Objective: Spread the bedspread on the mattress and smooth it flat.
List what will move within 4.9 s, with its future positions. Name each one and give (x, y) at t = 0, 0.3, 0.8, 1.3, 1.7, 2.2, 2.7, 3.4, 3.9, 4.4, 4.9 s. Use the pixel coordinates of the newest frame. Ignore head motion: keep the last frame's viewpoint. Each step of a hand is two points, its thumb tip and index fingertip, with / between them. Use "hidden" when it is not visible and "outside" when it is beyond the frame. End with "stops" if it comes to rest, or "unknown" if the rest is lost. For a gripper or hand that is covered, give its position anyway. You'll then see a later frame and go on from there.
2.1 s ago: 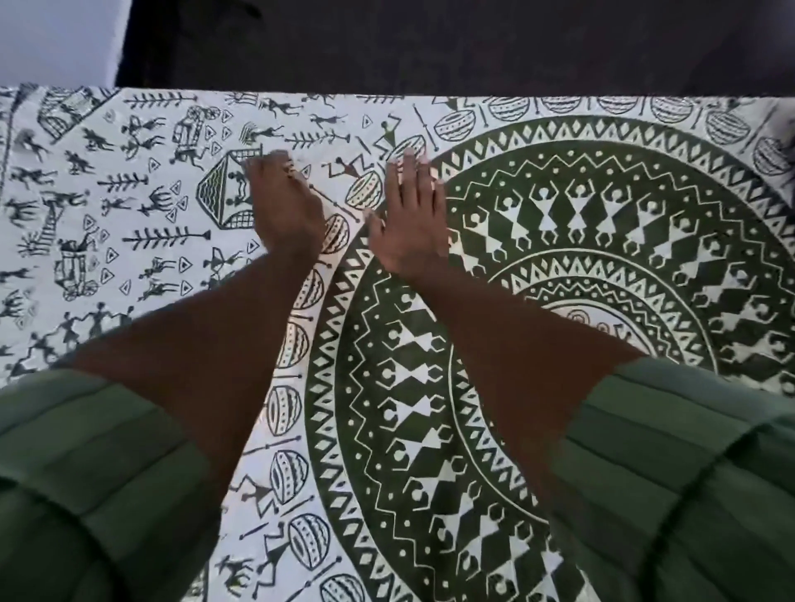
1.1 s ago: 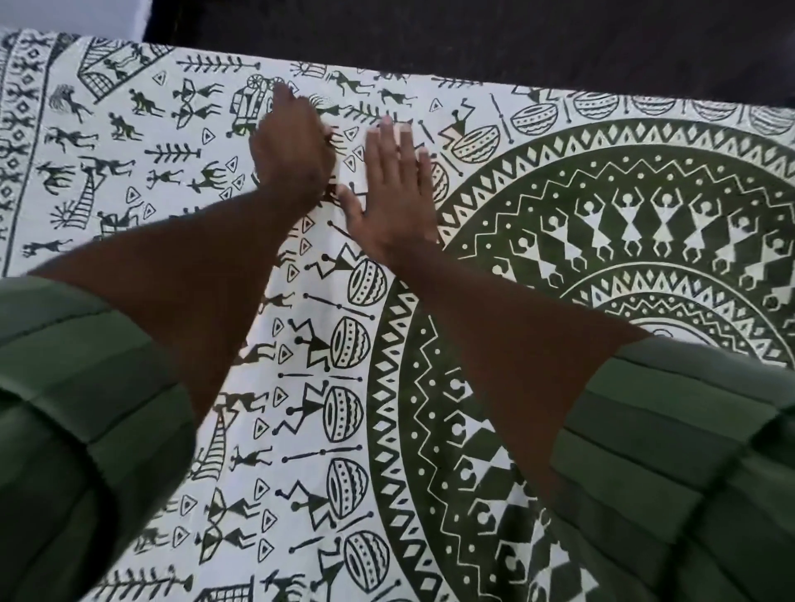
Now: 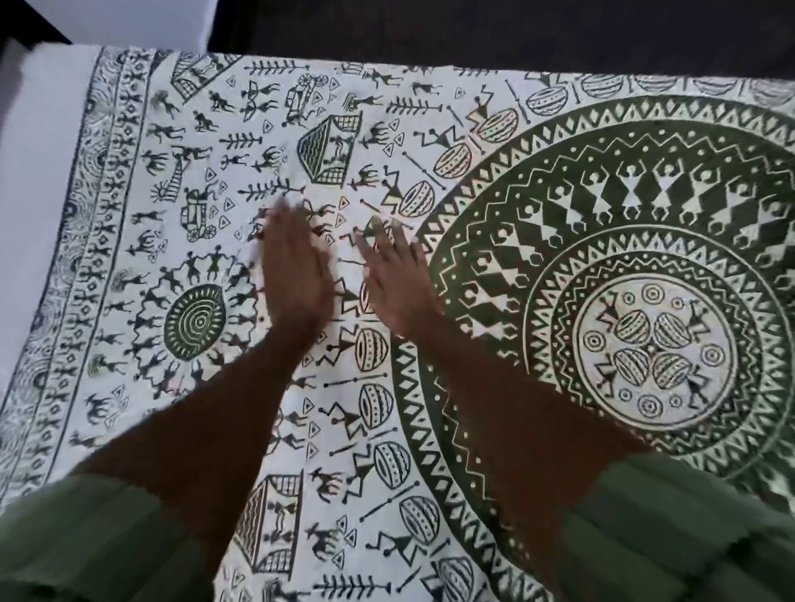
white and green patterned bedspread: (379, 348) (391, 344) (389, 342) (382, 391) (356, 435) (344, 461) (359, 517) (371, 550) (317, 513) (257, 498) (282, 416)
left hand: (320, 249)/(295, 212) (382, 340)/(372, 295) (340, 406)/(317, 371) (287, 461)/(290, 466) (258, 481)/(261, 478) (257, 556)/(258, 554) outside outside outside outside (236, 473)/(234, 477)
right hand: (368, 269)/(365, 224) (418, 326)/(442, 285) (376, 413)/(401, 362) (334, 461)/(350, 408) (354, 507)/(377, 454) (312, 545)/(343, 489) outside/(364, 552) outside outside (233, 589)/(274, 535) (263, 474)/(306, 435)

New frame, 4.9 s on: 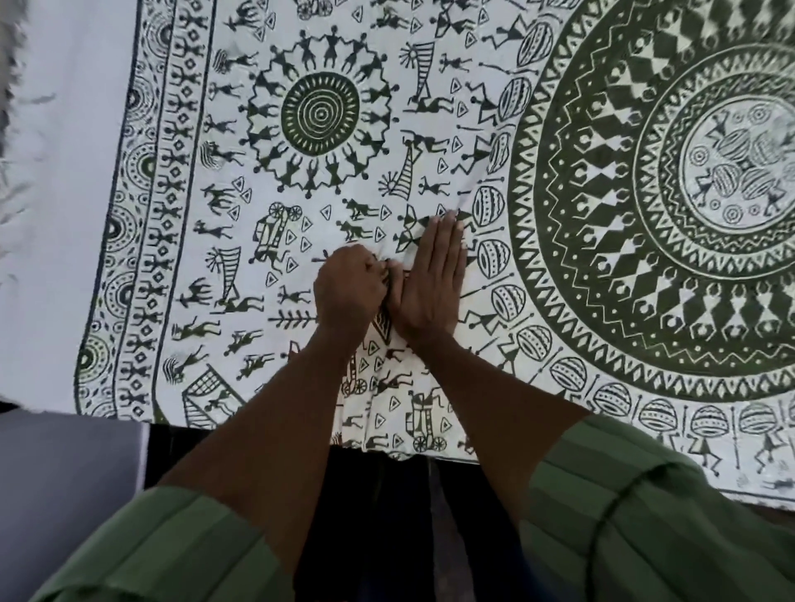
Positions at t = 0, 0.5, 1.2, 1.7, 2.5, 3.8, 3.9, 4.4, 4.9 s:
white and green patterned bedspread: (422, 205) (499, 192) (402, 184) (411, 134) (426, 71) (371, 63) (371, 68) (354, 69) (341, 151)
left hand: (374, 259)/(366, 267) (396, 184)/(390, 169) (325, 87)/(330, 79) (363, 8)/(359, 10) outside outside outside outside (294, 30)/outside
right hand: (404, 258)/(446, 223) (423, 167)/(450, 124) (424, 80)/(459, 42) (427, 33)/outside outside outside outside outside (335, 44)/outside

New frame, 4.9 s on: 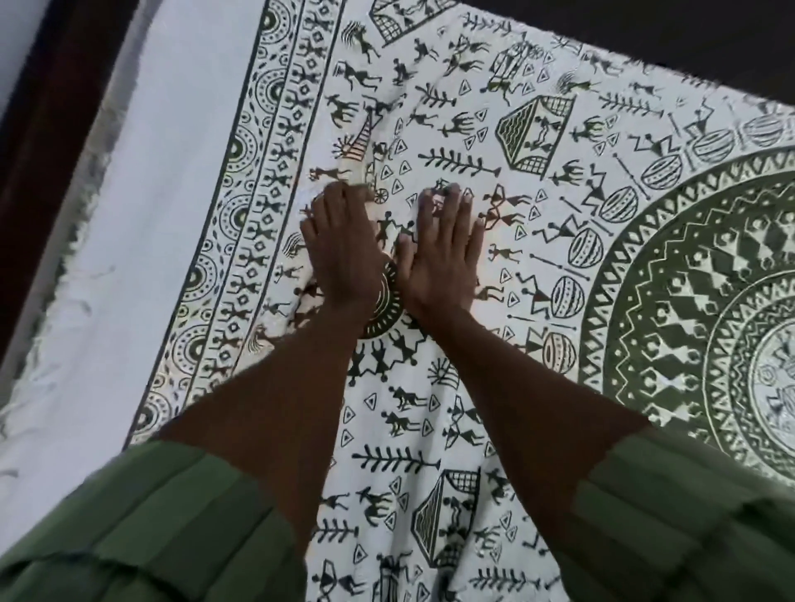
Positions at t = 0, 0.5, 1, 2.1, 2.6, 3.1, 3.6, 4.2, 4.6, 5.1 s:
white and green patterned bedspread: (404, 341) (460, 324) (447, 363) (404, 432) (390, 473) (351, 474) (309, 450) (241, 457) (240, 459) (262, 452)
left hand: (371, 224)/(361, 193) (279, 251)/(296, 241) (267, 309)/(269, 300) (240, 526)/(241, 524) (223, 595)/(187, 599) outside (101, 593)/(100, 598) (20, 577)/outside outside outside
right hand: (410, 237)/(440, 195) (369, 288)/(402, 240) (346, 326)/(374, 279) (307, 497)/(327, 442) (265, 579)/(291, 509) outside/(225, 532) (156, 587)/(205, 511) (100, 572)/(135, 499) (80, 587)/(103, 509) (32, 599)/(44, 516)

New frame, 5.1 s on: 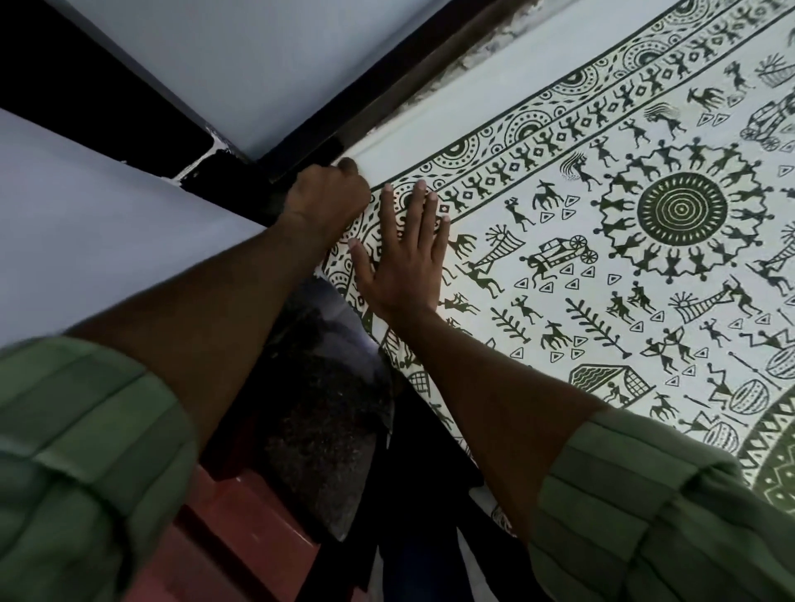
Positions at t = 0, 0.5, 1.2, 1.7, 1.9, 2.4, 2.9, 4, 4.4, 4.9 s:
white and green patterned bedspread: (596, 254) (575, 251) (561, 238) (650, 203) (664, 208) (706, 171) (737, 153) (791, 116) outside (779, 92)
left hand: (340, 185)/(339, 186) (340, 241)/(305, 236) (275, 224)/(286, 234) (423, 184)/(415, 149) (423, 186)/(416, 133) (623, 62)/(615, 11) outside outside outside outside
right hand: (359, 240)/(398, 192) (358, 234)/(393, 185) (344, 225)/(375, 172) (406, 191)/(396, 144) (535, 158)/(586, 132) (630, 74)/(684, 68) (657, 21)/(717, 5) outside outside outside

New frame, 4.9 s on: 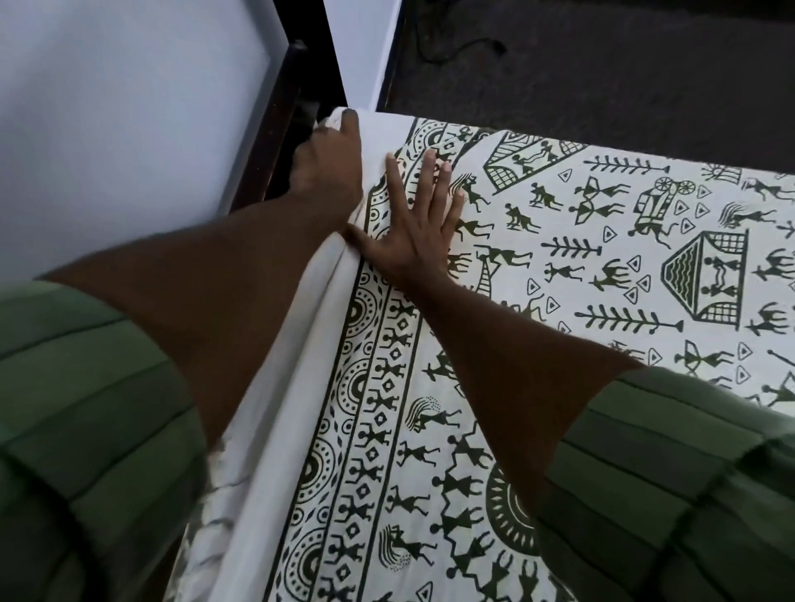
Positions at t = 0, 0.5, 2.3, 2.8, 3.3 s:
white and green patterned bedspread: (515, 298) (502, 301) (470, 374) (476, 452) (484, 491)
left hand: (344, 174)/(339, 118) (311, 147)/(325, 146) (262, 364)/(253, 333) (251, 415)/(246, 383) (212, 502)/(226, 470)
right hand: (342, 222)/(399, 159) (343, 224)/(412, 161) (273, 365)/(284, 293) (268, 441)/(261, 386) (248, 542)/(233, 483)

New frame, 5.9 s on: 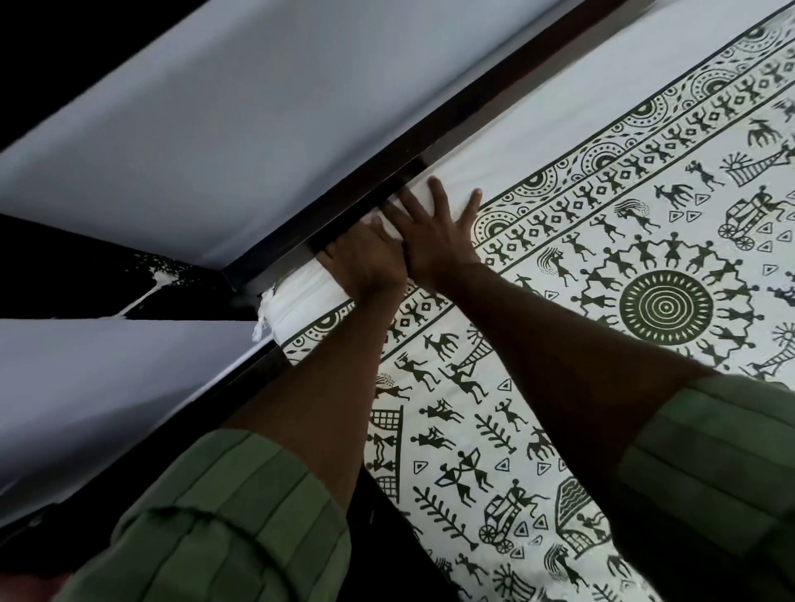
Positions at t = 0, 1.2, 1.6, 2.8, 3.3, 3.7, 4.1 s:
white and green patterned bedspread: (584, 279) (526, 273) (498, 306) (479, 311) (472, 293) (496, 323) (567, 328)
left hand: (371, 231)/(353, 236) (340, 285)/(322, 271) (271, 329)/(269, 314) (265, 320)/(276, 321) (275, 328)/(283, 332) (240, 319)/(261, 322) (297, 349)/(303, 334)
right hand: (387, 246)/(382, 200) (324, 262)/(320, 250) (289, 283)/(298, 259) (285, 316)/(283, 294) (272, 297)/(285, 297) (280, 313)/(290, 271) (291, 312)/(306, 257)

